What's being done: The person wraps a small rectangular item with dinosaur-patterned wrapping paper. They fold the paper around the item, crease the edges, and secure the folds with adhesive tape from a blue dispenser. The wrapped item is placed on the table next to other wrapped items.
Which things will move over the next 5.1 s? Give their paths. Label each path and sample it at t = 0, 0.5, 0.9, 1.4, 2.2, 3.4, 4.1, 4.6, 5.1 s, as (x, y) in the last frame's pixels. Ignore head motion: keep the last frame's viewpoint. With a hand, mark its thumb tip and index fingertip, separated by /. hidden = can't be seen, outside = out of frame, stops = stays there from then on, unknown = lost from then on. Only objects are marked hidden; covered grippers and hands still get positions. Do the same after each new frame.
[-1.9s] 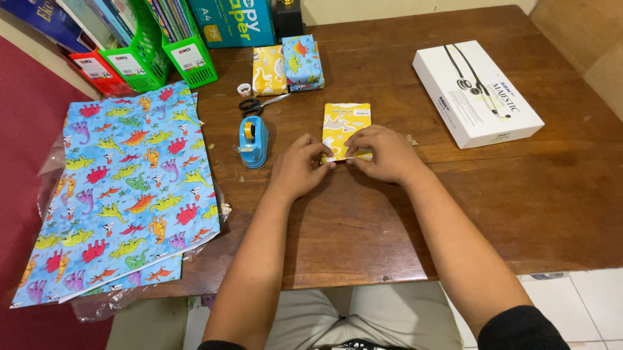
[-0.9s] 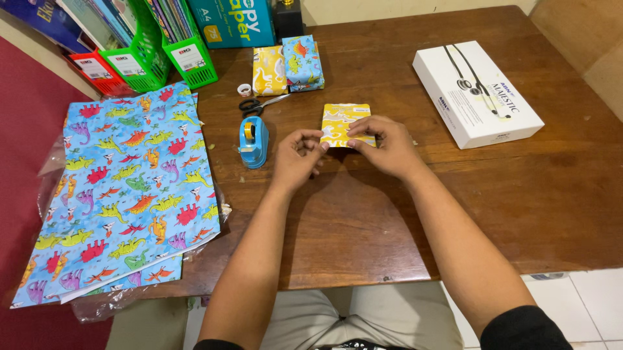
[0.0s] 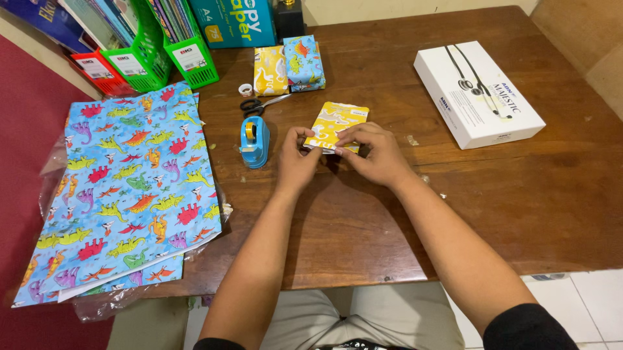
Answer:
small flat package in yellow dinosaur paper: (337, 127) (329, 123) (351, 129) (350, 136) (349, 137) (349, 136) (349, 136) (350, 134) (348, 129)
left hand: (318, 145)/(311, 134) (303, 135)/(301, 123) (342, 160)/(342, 150) (324, 156)/(319, 149) (324, 172)/(331, 156) (317, 162)/(328, 158) (325, 162)/(326, 154) (319, 162)/(328, 157) (322, 153)/(325, 144)
right hand: (341, 151)/(342, 144) (332, 169)/(333, 137) (352, 133)/(356, 137) (350, 170)/(345, 145) (352, 166)/(348, 150) (346, 164)/(342, 160) (347, 165)/(341, 161) (347, 165)/(338, 162) (348, 155)/(338, 151)

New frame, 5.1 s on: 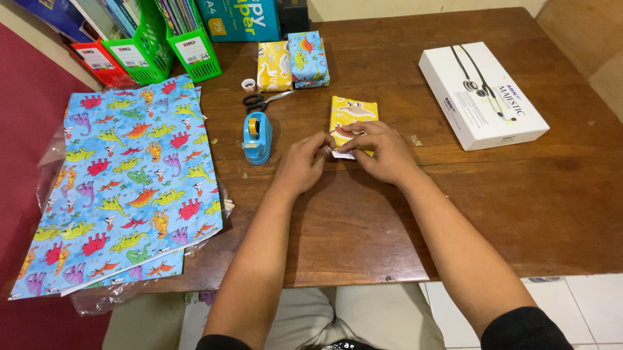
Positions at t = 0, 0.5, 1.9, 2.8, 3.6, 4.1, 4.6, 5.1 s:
left hand: (327, 151)/(330, 142) (335, 155)/(332, 149) (334, 160)/(332, 154) (331, 156)/(327, 149) (343, 165)/(346, 161) (346, 159)/(345, 156) (348, 168)/(347, 157) (349, 157)/(351, 152)
right hand: (353, 154)/(342, 150) (354, 155)/(346, 150) (347, 166)/(352, 152) (380, 171)/(381, 164) (376, 157)/(380, 153) (379, 171)/(373, 160) (377, 158)/(375, 154) (373, 152)/(374, 150)

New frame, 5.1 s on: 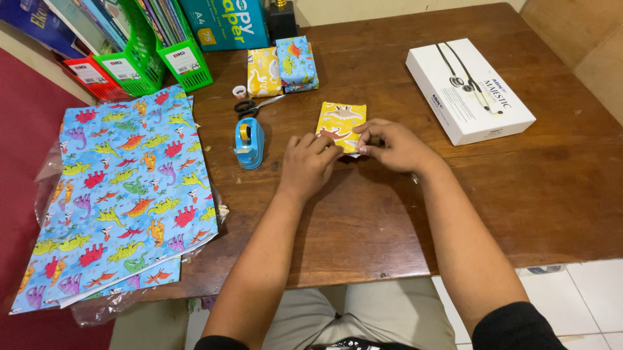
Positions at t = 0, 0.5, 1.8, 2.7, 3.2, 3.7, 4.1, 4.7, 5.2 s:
left hand: (338, 156)/(340, 150) (336, 155)/(334, 151) (316, 166)/(319, 157) (330, 158)/(334, 154) (337, 168)/(335, 156) (335, 170)/(332, 164) (340, 173)/(338, 168) (341, 174)/(336, 168) (330, 164)/(329, 155)
right hand: (363, 149)/(363, 147) (356, 168)/(352, 153) (361, 165)/(355, 162) (354, 172)/(356, 152) (354, 163)/(358, 157) (356, 159)/(357, 154) (373, 164)/(360, 164) (364, 168)/(360, 164) (354, 165)/(348, 162)

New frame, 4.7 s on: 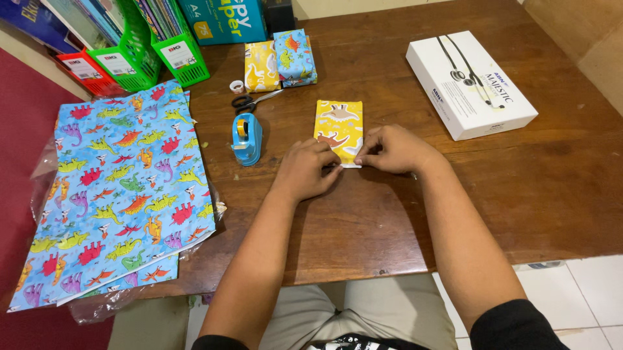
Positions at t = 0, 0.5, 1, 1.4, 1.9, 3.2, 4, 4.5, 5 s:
left hand: (339, 171)/(334, 165) (328, 161)/(327, 152) (300, 161)/(318, 152) (302, 164)/(315, 160) (309, 155)/(312, 149) (324, 161)/(322, 154) (325, 159)/(320, 142) (320, 157)/(324, 145) (320, 155)/(323, 147)
right hand: (363, 165)/(359, 161) (353, 162)/(346, 159) (347, 163)/(339, 147) (349, 162)/(341, 148) (344, 160)/(332, 152) (340, 162)/(341, 155) (342, 158)/(341, 150) (363, 166)/(360, 151) (355, 167)/(367, 154)

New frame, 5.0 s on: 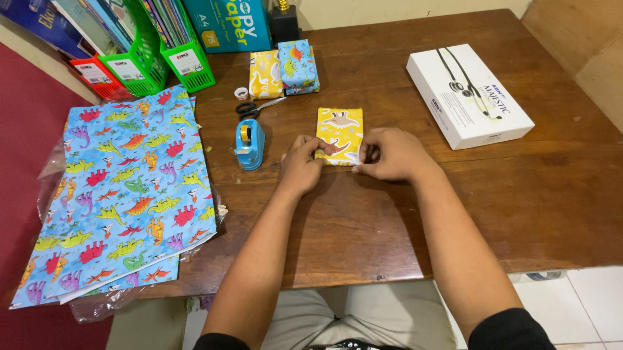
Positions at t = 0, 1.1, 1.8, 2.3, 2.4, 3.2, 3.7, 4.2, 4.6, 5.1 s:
left hand: (323, 160)/(326, 152) (323, 159)/(328, 152) (324, 163)/(321, 154) (310, 158)/(320, 151) (307, 157)/(314, 151) (321, 157)/(318, 156) (319, 160)/(323, 142) (320, 159)/(326, 149) (262, 135)/(261, 129) (239, 140)/(233, 149)
right hand: (357, 171)/(369, 159) (369, 148)/(368, 144) (343, 152)/(339, 133) (342, 153)/(339, 134) (342, 153)/(339, 134) (337, 164)/(339, 135) (339, 158)/(338, 138) (339, 157)/(335, 139) (301, 163)/(291, 145) (247, 163)/(240, 137)

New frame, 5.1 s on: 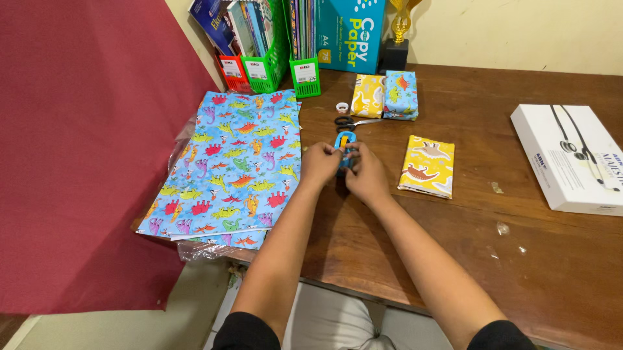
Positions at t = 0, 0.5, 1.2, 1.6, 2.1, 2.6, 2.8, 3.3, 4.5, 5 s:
strip of clear adhesive tape: hidden (339, 153) (337, 167) (339, 170) (391, 164) (441, 175) (443, 173) (435, 173) (416, 168) (415, 172)
left hand: (341, 149)/(333, 155) (340, 151)/(336, 158) (340, 169)/(338, 177) (343, 172)/(339, 180) (389, 166)/(388, 169) (440, 178)/(438, 180) (439, 175)/(439, 173) (423, 167)/(422, 160) (413, 166)/(412, 163) (413, 169)/(412, 164)
right hand: (346, 170)/(348, 146) (346, 167)/(348, 141) (343, 164)/(343, 154) (347, 169)/(345, 151) (418, 146)/(420, 137) (447, 172)/(445, 173) (450, 171)/(448, 169) (452, 172)/(455, 167) (437, 193)/(450, 175) (430, 196)/(431, 183)

